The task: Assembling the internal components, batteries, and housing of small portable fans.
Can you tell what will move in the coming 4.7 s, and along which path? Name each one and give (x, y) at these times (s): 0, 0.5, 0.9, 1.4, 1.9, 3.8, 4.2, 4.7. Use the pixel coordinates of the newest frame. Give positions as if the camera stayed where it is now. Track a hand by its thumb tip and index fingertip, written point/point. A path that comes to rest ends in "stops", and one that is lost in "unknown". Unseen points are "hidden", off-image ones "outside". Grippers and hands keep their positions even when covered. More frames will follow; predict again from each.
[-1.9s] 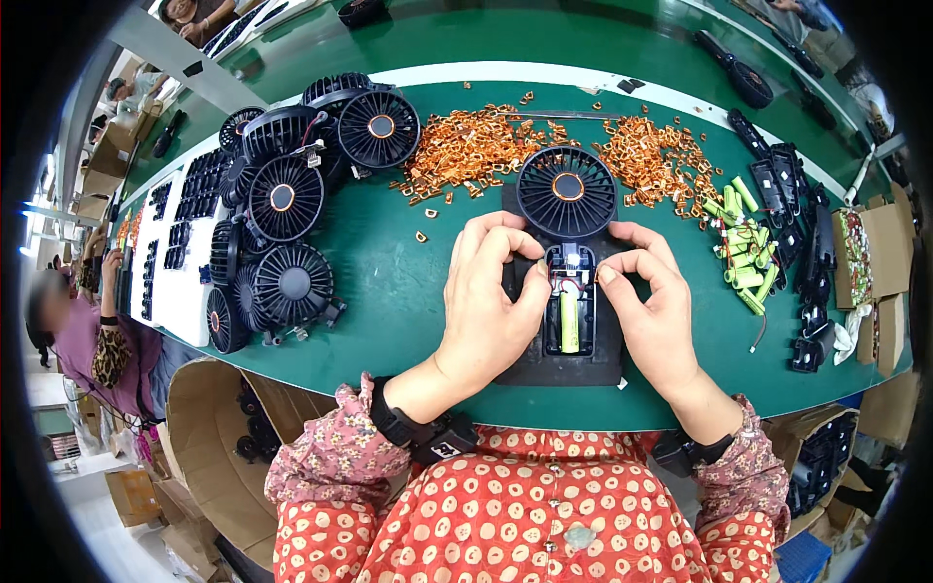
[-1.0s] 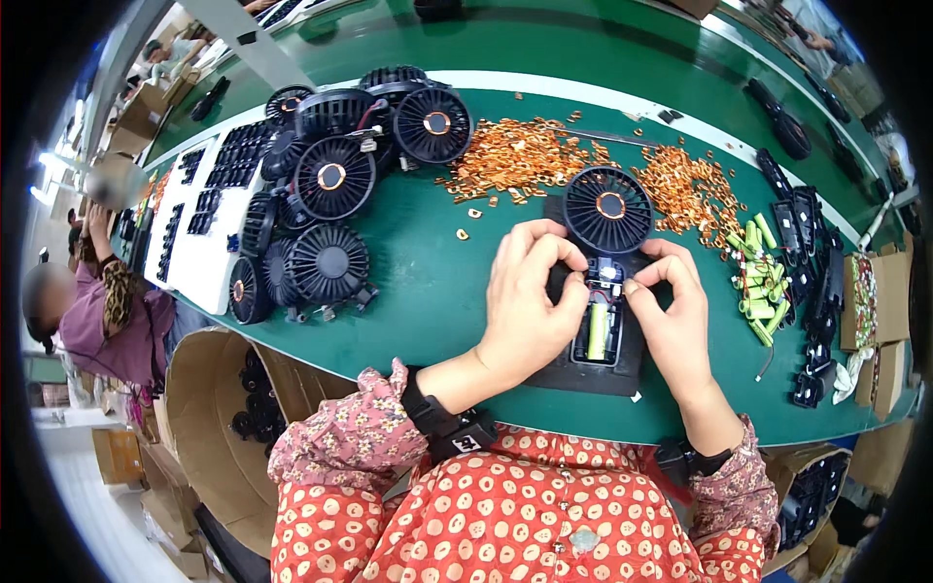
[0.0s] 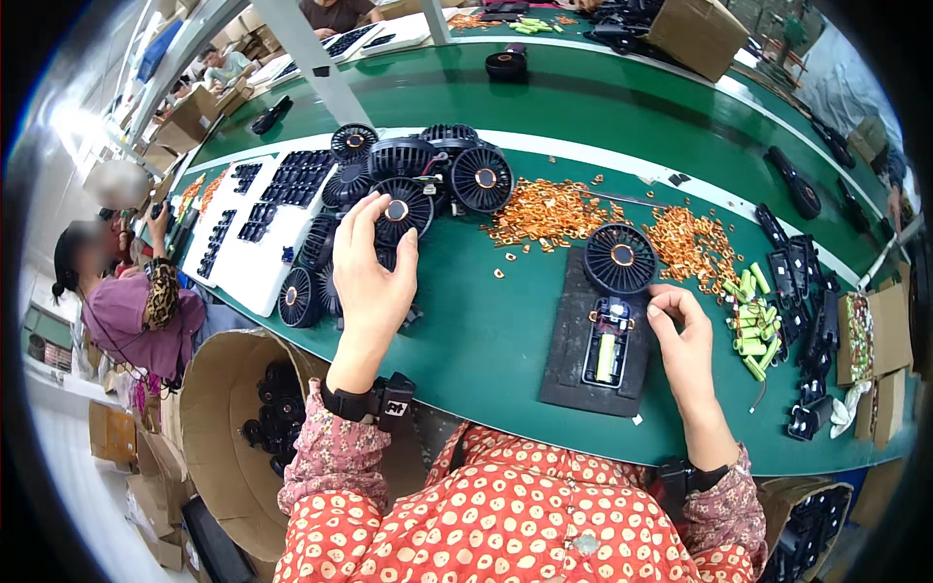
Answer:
left hand: (419, 237)/(396, 200) (398, 225)/(392, 193) (304, 219)/(272, 189) (302, 223)/(271, 186) (305, 236)/(284, 192) (619, 359)/(615, 334) (619, 362)/(614, 331) (613, 385)/(616, 338)
right hand: (658, 309)/(661, 307) (684, 302)/(683, 300) (691, 299)/(690, 297) (691, 302)/(691, 300) (681, 303)/(682, 300) (710, 272)/(688, 259) (678, 288)/(663, 276) (628, 311)/(629, 300)

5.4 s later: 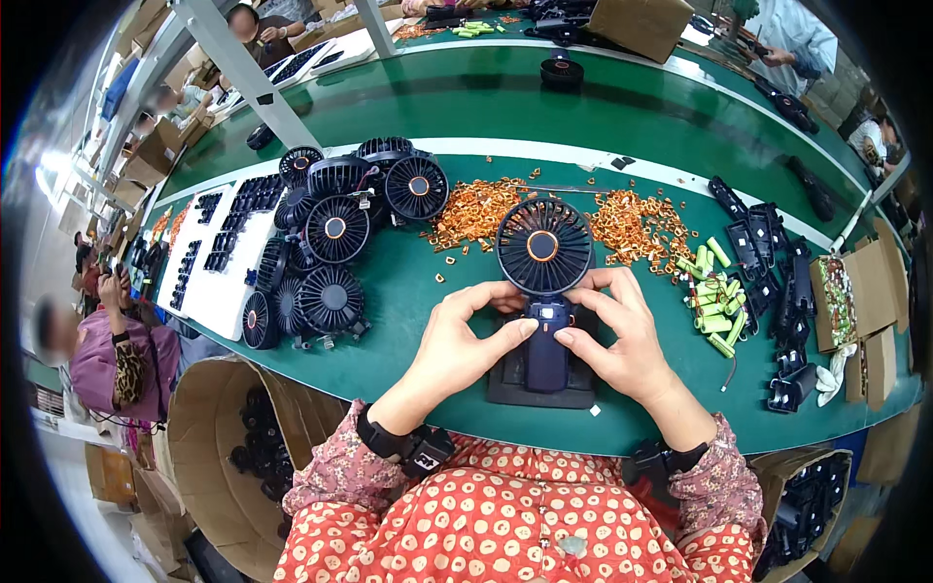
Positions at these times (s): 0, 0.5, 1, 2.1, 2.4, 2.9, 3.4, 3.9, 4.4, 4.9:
navy handheld fan: (545, 289) (551, 301) (671, 269) (556, 107) (555, 97) (568, 98) (592, 100) stops
navy handle front cover: (547, 345) (553, 352) (616, 317) (533, 116) (524, 96) (534, 95) (562, 86) stops
round fan head with wired circuit board: (338, 176) (338, 176) (338, 176) (338, 176) (338, 176) (338, 176) (338, 176) (338, 176) (313, 161) (454, 268)
left hand: (538, 329)/(526, 293) (548, 336)/(545, 314) (601, 335)/(587, 269) (532, 119)/(531, 129) (507, 99)/(503, 108) (520, 98)/(515, 106) (483, 33)/(476, 37) (328, 193)/(309, 174) (326, 165)/(306, 148) (436, 313)/(428, 232)
right hand: (569, 335)/(580, 297) (562, 365)/(580, 314) (621, 336)/(624, 282) (602, 141)/(600, 156) (635, 183)/(622, 183) (639, 192)/(627, 191) (648, 218)/(634, 214) (663, 342)/(648, 335) (689, 381)/(674, 371) (782, 350)/(786, 338)

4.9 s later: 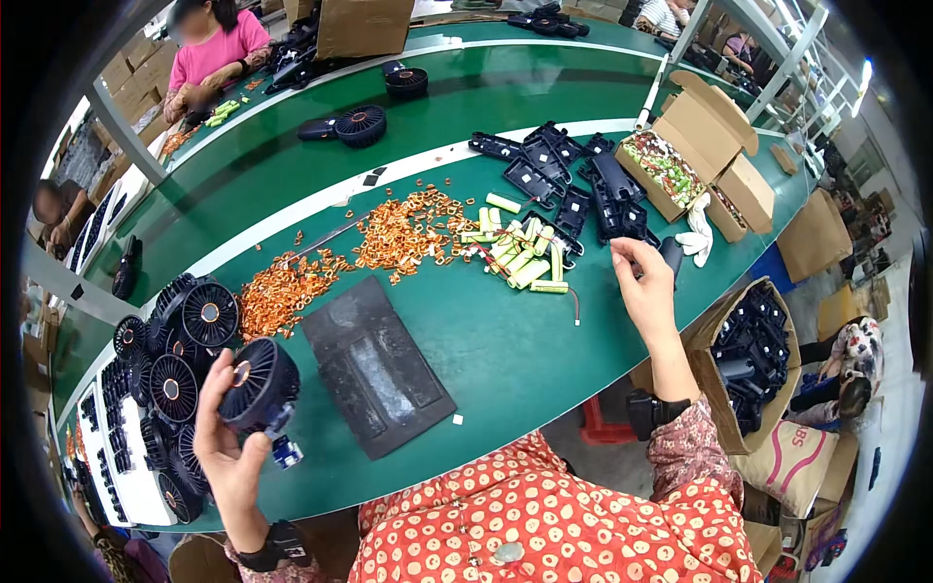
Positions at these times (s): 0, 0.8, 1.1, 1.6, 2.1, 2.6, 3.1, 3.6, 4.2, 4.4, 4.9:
round fan head with wired circuit board: (258, 386) (288, 402) (274, 392) (309, 309) (358, 259) (348, 281) (352, 283) (345, 285) (350, 287) (330, 294) (333, 303)
navy handle back shell: hidden (538, 171) (366, 364) (356, 392) (376, 370) (390, 374) (377, 383) stops
left hand: (270, 430)/(231, 362) (290, 409)/(281, 387) (271, 393)/(267, 370) (314, 326)/(294, 287) (389, 392)/(387, 387) (390, 388)/(387, 388) (338, 472)/(350, 472) (343, 487)/(359, 470) (346, 379)/(337, 355) (333, 375)/(331, 349) (388, 394)/(360, 373)
right hand: (625, 254)/(622, 242) (563, 153)/(553, 147) (393, 302)/(382, 304) (355, 275)/(333, 266) (387, 259)/(365, 257) (369, 284)/(361, 272) (372, 285)/(364, 277) (383, 269)/(359, 273) (376, 302)/(366, 268) (356, 301)/(357, 256) (361, 313)/(355, 269)

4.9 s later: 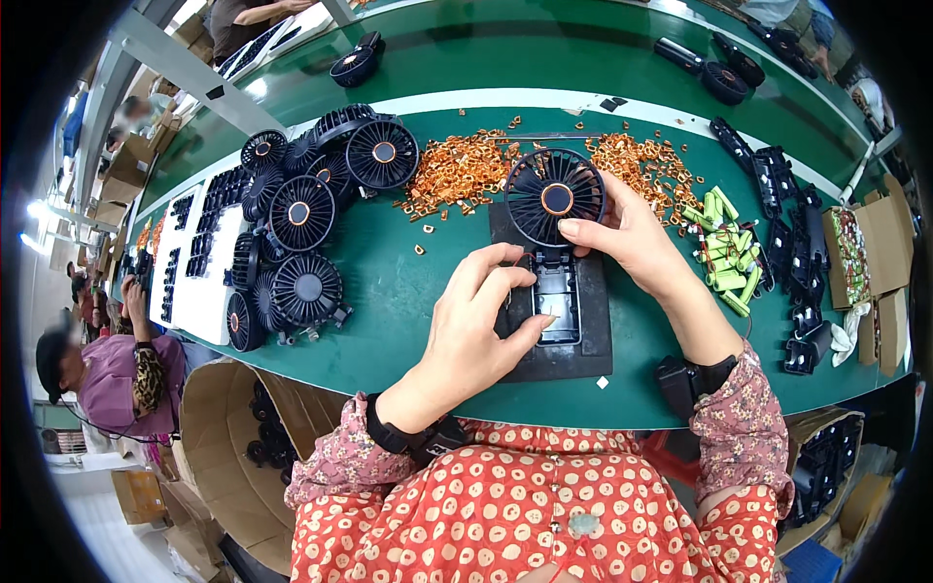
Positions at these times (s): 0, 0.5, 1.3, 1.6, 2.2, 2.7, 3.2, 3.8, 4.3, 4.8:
green battery with wire: hidden hidden (702, 216) (751, 227) (606, 327) (607, 318) (607, 346) (611, 345) (634, 279) (624, 314)
left hand: (548, 316)/(536, 282) (546, 321)/(557, 300) (540, 291)/(547, 242) (537, 294)/(544, 244) (561, 286)/(559, 238) (566, 272)/(564, 250) (559, 275)/(570, 255) (558, 282)/(576, 257) (569, 283)/(580, 234) (563, 284)/(569, 230)
right hand: (569, 223)/(571, 176) (560, 226)/(575, 195) (724, 226)/(722, 209) (799, 211)/(791, 191) (609, 273)/(602, 267) (602, 272)/(603, 280) (586, 279)/(575, 303) (584, 269)/(574, 297) (604, 258)/(616, 260) (601, 268)/(607, 264)

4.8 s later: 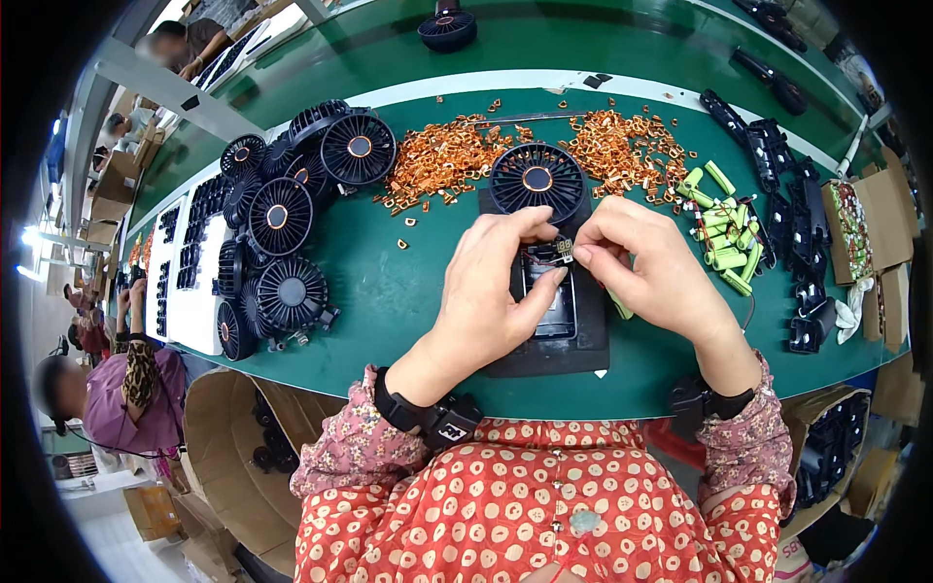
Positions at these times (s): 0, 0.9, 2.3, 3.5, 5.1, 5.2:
green battery with wire: (618, 300) hidden hidden (616, 305) (579, 316) (578, 317)
left hand: (552, 272)/(553, 214) (537, 290)/(535, 267) (541, 289)/(547, 252) (527, 295)/(554, 255) (563, 305)/(560, 261) (562, 304)/(559, 261)
right hand: (591, 253)/(597, 247) (573, 246)/(580, 246) (572, 255)/(579, 254) (615, 317)/(617, 288) (594, 322)/(581, 282) (592, 323)/(579, 283)

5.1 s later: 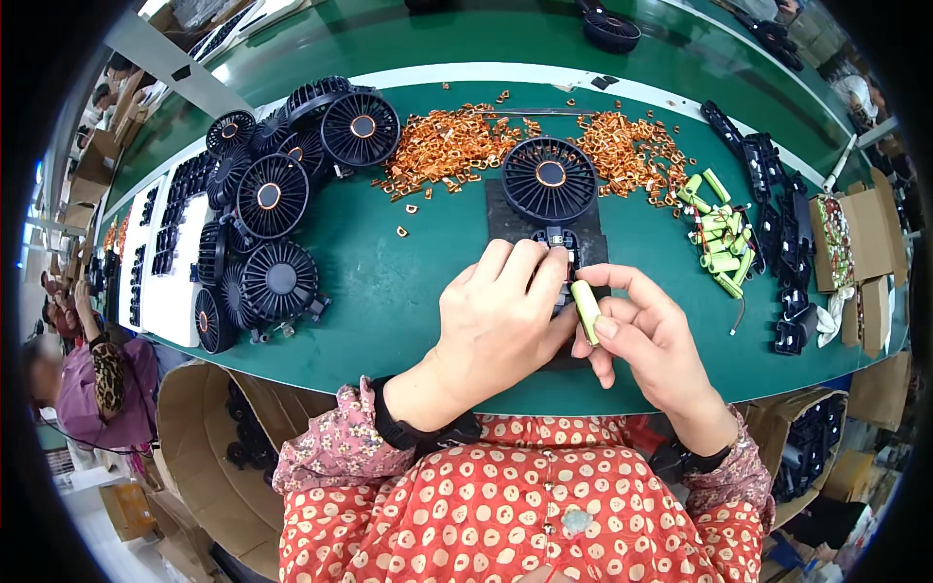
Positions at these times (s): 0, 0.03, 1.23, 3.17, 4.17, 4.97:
green battery with wire: (588, 312) (586, 312) (569, 324) (564, 300) stops
left hand: (569, 300)/(570, 255) (568, 299)/(569, 255) (562, 284)/(557, 268) (555, 278)/(559, 269) (550, 299)/(552, 285) (545, 303)/(560, 273)
right hand: (604, 317)/(588, 278) (602, 319)/(586, 279) (584, 320)/(588, 275) (562, 330)/(577, 273) (576, 333)/(575, 279) (570, 328)/(584, 292)

